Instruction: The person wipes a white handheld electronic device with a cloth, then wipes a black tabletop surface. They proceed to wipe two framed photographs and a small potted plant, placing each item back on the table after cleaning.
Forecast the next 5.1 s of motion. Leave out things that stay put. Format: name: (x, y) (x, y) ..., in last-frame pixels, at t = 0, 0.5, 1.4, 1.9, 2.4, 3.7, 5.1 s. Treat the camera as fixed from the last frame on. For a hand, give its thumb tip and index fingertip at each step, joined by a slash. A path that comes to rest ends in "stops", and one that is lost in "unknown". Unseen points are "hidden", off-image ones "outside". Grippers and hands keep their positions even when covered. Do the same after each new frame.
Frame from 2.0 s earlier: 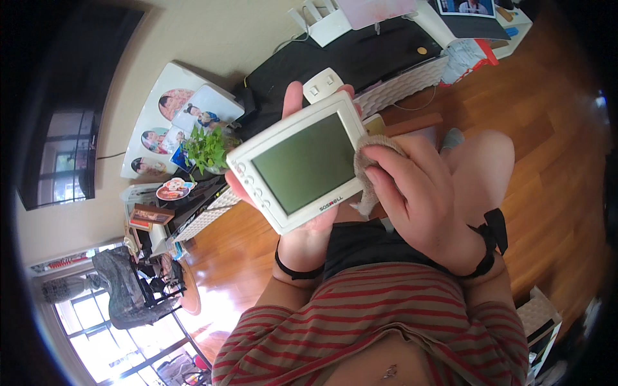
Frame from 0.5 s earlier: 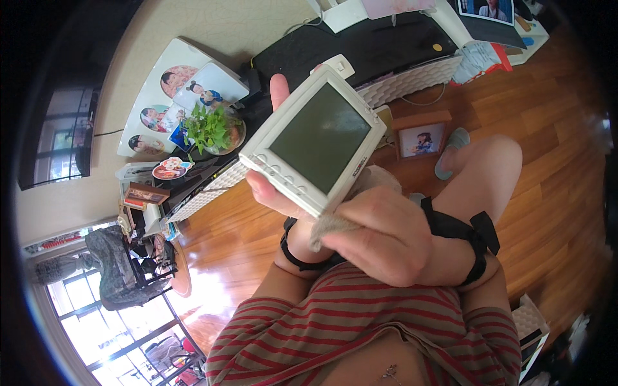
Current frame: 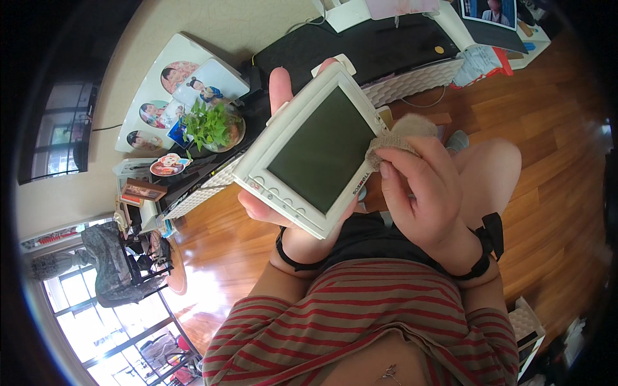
white electronic device with LCD screen: (315, 152) (319, 139) (318, 136) (339, 124) (326, 138) (360, 144) (376, 138)
beige cleaning cloth: (401, 138) (348, 219) (402, 155) (365, 187) (363, 202) (403, 155) (429, 153)
left hand: (213, 204)/(274, 72) (227, 182)/(285, 74) (239, 137)/(310, 75) (299, 140)/(345, 81) (255, 150)/(310, 76) (325, 205)/(332, 84) (418, 187)/(379, 105)
right hand: (385, 169)/(383, 145) (362, 225)/(352, 224) (387, 242)/(390, 181) (351, 238)/(341, 204) (342, 244)/(340, 224) (375, 200)/(393, 149) (423, 177)/(433, 139)

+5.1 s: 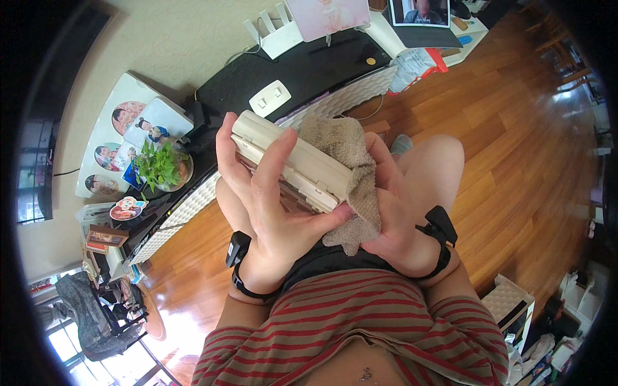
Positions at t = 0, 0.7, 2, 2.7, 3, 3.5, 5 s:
white electronic device with LCD screen: (295, 162) (299, 166) hidden (309, 223) (322, 196) (308, 148) hidden
beige cleaning cloth: (346, 166) (350, 172) (314, 194) (325, 197) (377, 145) (310, 191) (295, 139)
left hand: (348, 198)/(290, 132) (344, 199)/(291, 139) (313, 202)/(298, 141) (258, 237)/(338, 178) (282, 223)/(313, 138) (219, 184)/(297, 135) (268, 164)/(323, 133)
right hand: (345, 189)/(347, 152) (354, 191)/(348, 160) (313, 244)/(303, 219) (333, 180)/(321, 169) (391, 133)/(363, 116) (294, 267)/(271, 211) (280, 219)/(264, 166)

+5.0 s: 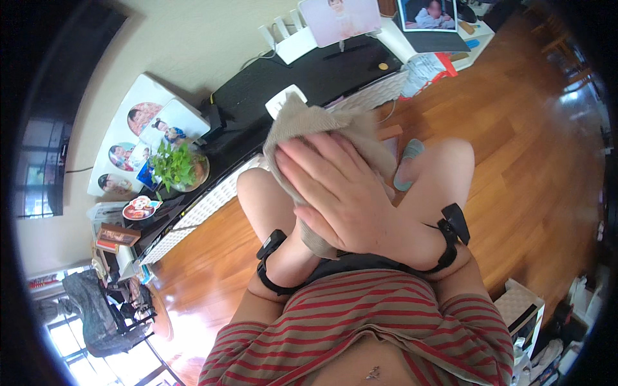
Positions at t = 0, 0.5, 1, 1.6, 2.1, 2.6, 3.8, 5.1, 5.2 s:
white electronic device with LCD screen: hidden hidden (327, 189) (325, 188) (307, 186) (314, 178) (349, 168) (253, 139) (225, 144)
beige cleaning cloth: (319, 135) (309, 150) (355, 171) (363, 174) (363, 171) (364, 176) (396, 147) (359, 120) (363, 125)
left hand: (291, 159)/(342, 133) (294, 173)/(313, 140) (268, 154)/(329, 127) (257, 157)/(313, 134) (258, 159)/(290, 137) (268, 160)/(298, 138) (271, 162)/(311, 132) (229, 130)/(249, 115) (219, 136)/(228, 119)
right hand: (303, 211)/(289, 159) (299, 242)/(303, 166) (372, 131)/(331, 139) (375, 155)/(346, 134) (371, 179)/(335, 159) (375, 172)/(345, 143) (397, 146)/(377, 132) (353, 79)/(356, 83) (334, 98)/(343, 94)

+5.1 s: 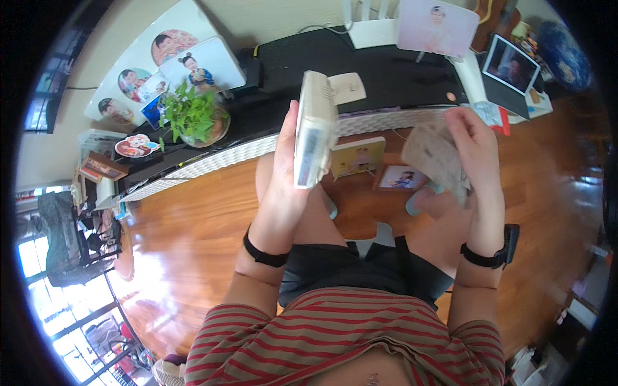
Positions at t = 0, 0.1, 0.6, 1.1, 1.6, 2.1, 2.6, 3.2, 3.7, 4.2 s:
white electronic device with LCD screen: (316, 129) (274, 119) (234, 133) (241, 142) (248, 141) (258, 162) (297, 240) (345, 273) (365, 238) (342, 196)
beige cleaning cloth: (435, 159) (427, 159) (380, 128) (343, 124) (355, 124) (407, 202) (440, 252) (451, 275) (450, 259) (412, 289)
white plastic stand with two clips: (347, 89) (347, 89) (347, 89) (336, 92) (341, 82) (473, 130) (421, 222) (479, 273) (502, 241) (444, 268)
left hand: (288, 105)/(323, 99) (269, 106)/(289, 91) (229, 125)/(244, 109) (227, 135)/(252, 117) (242, 134)/(258, 118) (244, 151)/(266, 127) (294, 201)/(345, 181) (340, 216)/(376, 239) (341, 197)/(383, 203) (312, 171)/(354, 162)
right hand: (451, 117)/(445, 118) (412, 118)/(418, 115) (363, 102)/(377, 88) (352, 96)/(356, 93) (349, 90)/(346, 90) (436, 114)/(401, 93) (422, 207)/(415, 201) (458, 272)/(465, 162) (463, 248)/(475, 150) (410, 280)/(417, 170)

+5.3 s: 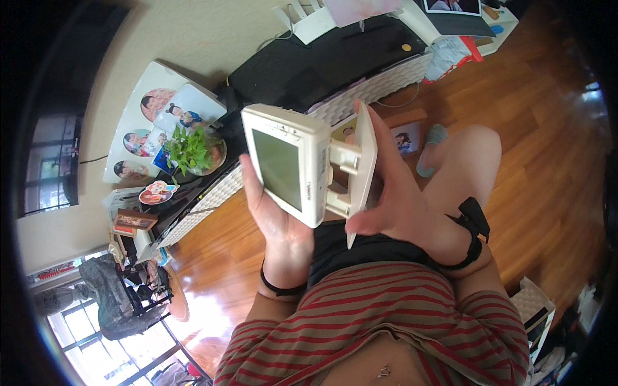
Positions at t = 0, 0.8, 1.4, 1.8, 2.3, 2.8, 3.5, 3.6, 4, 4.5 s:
white electronic device with LCD screen: (286, 164) (289, 168) (240, 187) (241, 200) (283, 154) (303, 151) (296, 155) (289, 157) (253, 170) (312, 143)
beige cleaning cloth: (374, 193) (368, 191) (366, 140) (363, 153) hidden hidden (342, 184) (334, 186) (341, 202) (347, 216)
white plastic stand with two clips: (359, 172) (355, 172) (348, 229) (343, 243) (364, 190) (374, 176) (376, 180) (377, 184) (363, 190) (390, 169)
left hand: (244, 161)/(273, 135) (243, 161)/(283, 133) (249, 151)/(242, 136) (240, 156)/(230, 146) (233, 143)/(260, 118) (249, 139)/(284, 117) (238, 147)/(275, 121) (246, 143)/(279, 119) (283, 140)/(287, 124) (243, 157)/(271, 116)
right hand: (337, 232)/(362, 108) (331, 229)/(365, 106) (317, 248)/(345, 184) (323, 273)/(353, 204) (338, 278)/(365, 114) (344, 248)/(376, 104) (344, 258)/(379, 103) (341, 268)/(373, 105) (372, 271)/(328, 132) (416, 195)/(355, 131)

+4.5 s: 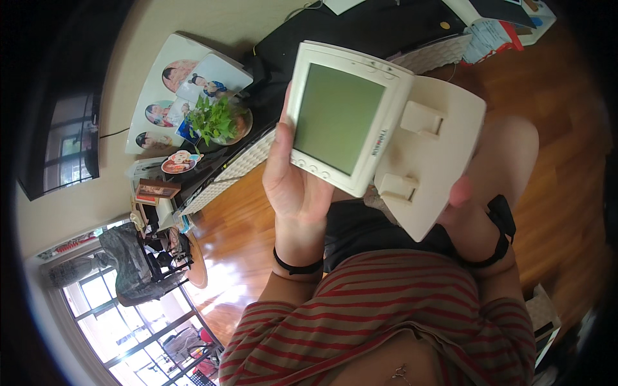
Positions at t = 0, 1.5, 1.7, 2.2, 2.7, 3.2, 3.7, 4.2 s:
white electronic device with LCD screen: (343, 117) (294, 117) (277, 115) (274, 118) (305, 125) (313, 130) (318, 142) (334, 152)
beige cleaning cloth: (377, 203) (413, 222) (415, 223) (420, 227) (442, 210) (433, 173) (421, 155) hidden
white plastic stand with two clips: (430, 154) (427, 144) (432, 140) (421, 136) (423, 133) (407, 133) (398, 131) (415, 149)
left hand: (264, 129)/(298, 85) (267, 127)/(299, 91) (264, 135)/(303, 94) (276, 134)/(321, 94) (249, 159)/(276, 116) (275, 166)/(276, 117) (295, 169)/(290, 115) (267, 189)/(279, 121)
right hand: (458, 190)/(391, 107) (493, 122)/(384, 96) (489, 162)/(389, 102) (479, 131)/(377, 115) (454, 147)/(387, 88) (409, 176)/(389, 74) (379, 211)/(401, 75) (402, 238)/(399, 84)

